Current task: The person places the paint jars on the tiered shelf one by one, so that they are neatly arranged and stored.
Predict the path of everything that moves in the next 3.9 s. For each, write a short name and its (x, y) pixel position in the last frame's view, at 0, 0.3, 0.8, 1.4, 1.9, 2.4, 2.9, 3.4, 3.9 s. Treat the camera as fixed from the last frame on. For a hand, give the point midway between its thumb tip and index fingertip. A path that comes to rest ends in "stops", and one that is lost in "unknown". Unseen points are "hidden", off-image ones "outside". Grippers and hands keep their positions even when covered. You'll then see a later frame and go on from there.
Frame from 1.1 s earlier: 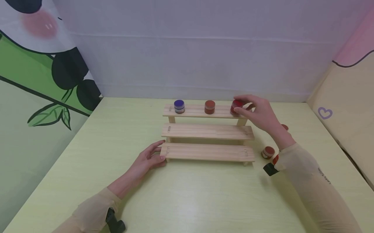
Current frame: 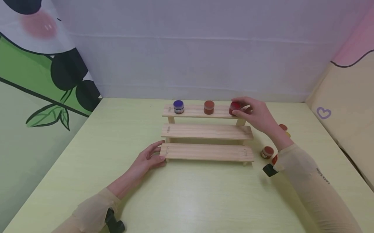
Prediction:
right hand: (227, 107) (227, 107) (227, 107) (231, 104) (248, 106) (268, 111) (275, 124) (267, 136) (261, 146)

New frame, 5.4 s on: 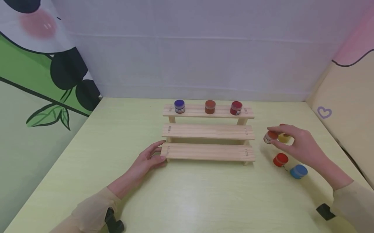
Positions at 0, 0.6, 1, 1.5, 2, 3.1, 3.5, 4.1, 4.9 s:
brown paint jar with white label: (271, 137) (258, 130) (240, 129) (218, 126) (200, 125) (182, 125) (182, 127) stops
right hand: (264, 137) (252, 130) (233, 129) (212, 126) (194, 124) (175, 124) (175, 125) stops

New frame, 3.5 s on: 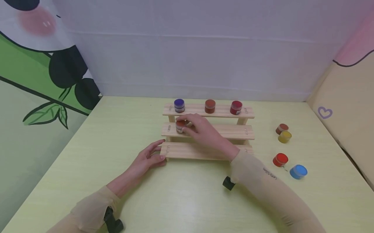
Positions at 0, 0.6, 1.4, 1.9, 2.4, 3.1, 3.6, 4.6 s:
right hand: (174, 125) (173, 125) (173, 126) (173, 126) (173, 126) (182, 127) (197, 128) (242, 140)

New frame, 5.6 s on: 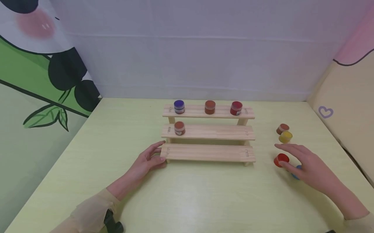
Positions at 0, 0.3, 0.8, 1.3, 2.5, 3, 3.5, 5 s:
bright red paint jar: (281, 160) (281, 160) (282, 160) (283, 153) (270, 141) (250, 141) (234, 138) (210, 128)
right hand: (272, 156) (272, 158) (273, 160) (275, 154) (262, 141) (242, 141) (226, 139) (202, 127)

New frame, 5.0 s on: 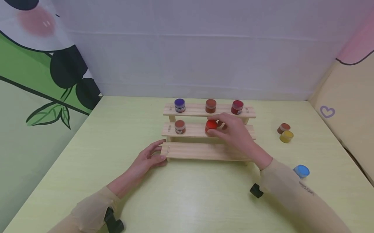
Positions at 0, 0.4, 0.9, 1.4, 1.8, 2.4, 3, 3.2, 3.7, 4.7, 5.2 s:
right hand: (202, 126) (201, 127) (201, 128) (202, 126) (202, 126) (202, 127) (202, 125) (204, 125) (243, 139) (291, 166) (291, 169)

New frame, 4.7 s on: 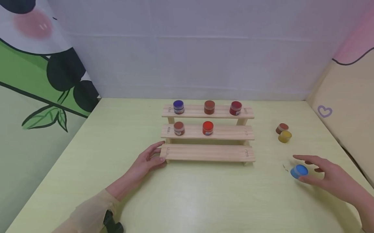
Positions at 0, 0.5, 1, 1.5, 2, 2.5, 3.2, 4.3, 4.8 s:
light blue paint jar: (299, 172) (300, 172) (292, 162) (279, 147) (262, 137) (250, 131) (236, 131) stops
right hand: (290, 167) (291, 170) (284, 159) (271, 146) (255, 137) (244, 131) (230, 130) stops

